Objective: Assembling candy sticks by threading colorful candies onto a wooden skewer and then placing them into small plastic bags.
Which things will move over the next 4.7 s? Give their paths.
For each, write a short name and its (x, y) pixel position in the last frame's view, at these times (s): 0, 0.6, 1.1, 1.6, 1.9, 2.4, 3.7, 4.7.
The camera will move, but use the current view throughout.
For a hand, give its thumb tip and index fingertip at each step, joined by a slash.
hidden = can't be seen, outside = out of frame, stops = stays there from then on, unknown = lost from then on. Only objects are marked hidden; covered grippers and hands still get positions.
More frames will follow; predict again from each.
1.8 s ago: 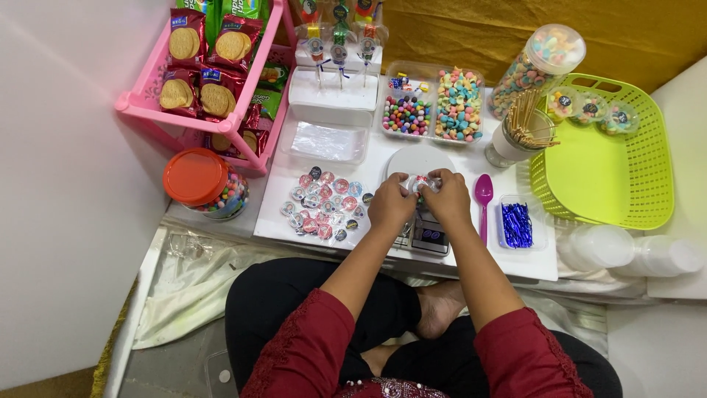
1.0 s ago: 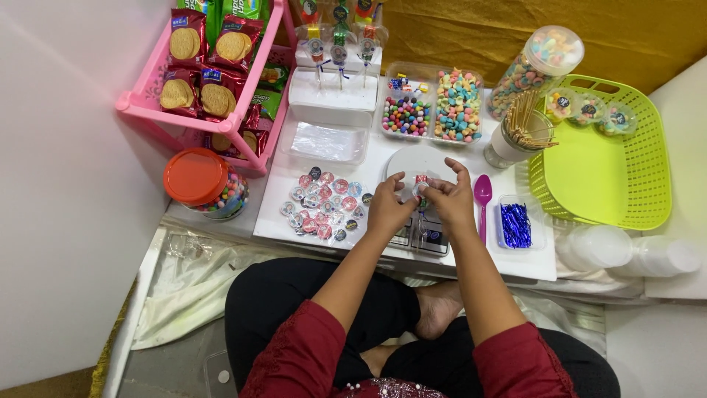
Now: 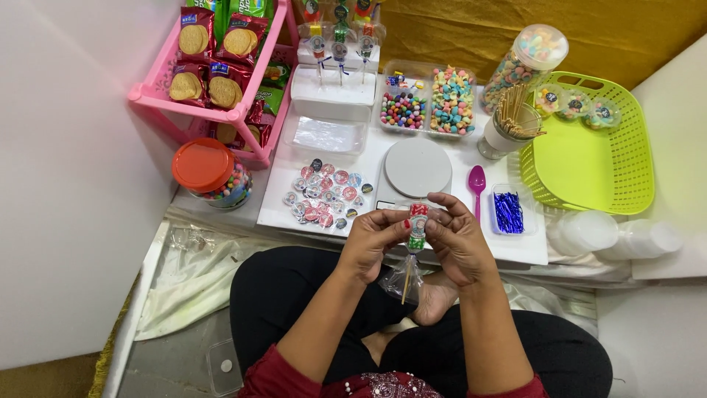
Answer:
left hand: (413, 222)/(410, 216) (406, 209)/(404, 202) (409, 211)/(405, 203) (415, 216)/(412, 210) (414, 211)/(412, 204) (408, 205)/(406, 200) (412, 210)/(408, 197) (407, 217)/(403, 215)
right hand: (425, 224)/(431, 194) (433, 212)/(428, 186) (431, 211)/(424, 204) (438, 201)/(425, 214) (417, 205)/(420, 206) (411, 221)/(417, 204) (438, 208)/(433, 191) (427, 216)/(427, 215)

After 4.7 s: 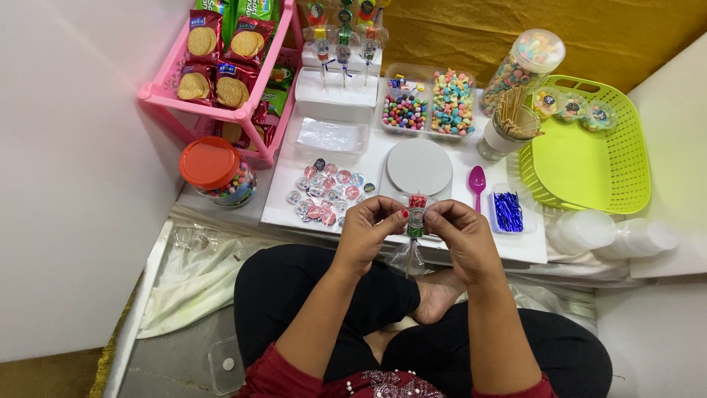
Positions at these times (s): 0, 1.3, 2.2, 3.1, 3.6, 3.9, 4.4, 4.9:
left hand: (409, 213)/(405, 212) (430, 229)/(424, 219) (413, 214)/(408, 201) (419, 219)/(413, 208) (410, 210)/(406, 212) (406, 210)/(404, 213) (412, 215)/(408, 217) (405, 207)/(404, 206)
right hand: (429, 213)/(428, 212) (413, 215)/(417, 203) (416, 223)/(427, 181) (425, 207)/(436, 178) (423, 216)/(439, 186) (424, 217)/(441, 189) (446, 208)/(441, 207) (410, 225)/(429, 185)

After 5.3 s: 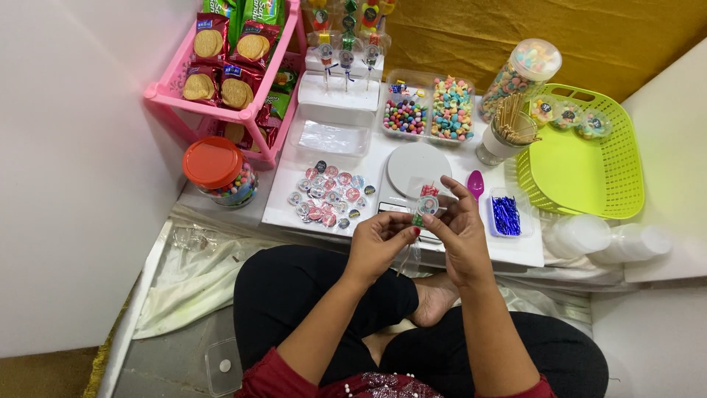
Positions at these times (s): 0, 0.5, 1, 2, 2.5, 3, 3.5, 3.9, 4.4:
red and green candy skewer in clear bag: (421, 217) (425, 220) (431, 228) (408, 208) (378, 184) (388, 184) (379, 178) (402, 183) (423, 226)
left hand: (421, 229)/(415, 218) (424, 231)/(418, 220) (428, 244)/(423, 228) (415, 219)/(407, 210) (392, 192)/(379, 186) (402, 193)/(387, 189) (393, 186)/(377, 181) (405, 201)/(396, 186) (420, 240)/(415, 224)
right hand: (420, 218)/(444, 177) (427, 211)/(455, 172) (429, 209)/(447, 170) (436, 213)/(442, 180) (395, 247)/(410, 209) (397, 231)/(391, 232) (405, 240)/(398, 240) (401, 240)/(397, 238) (433, 224)/(466, 180)

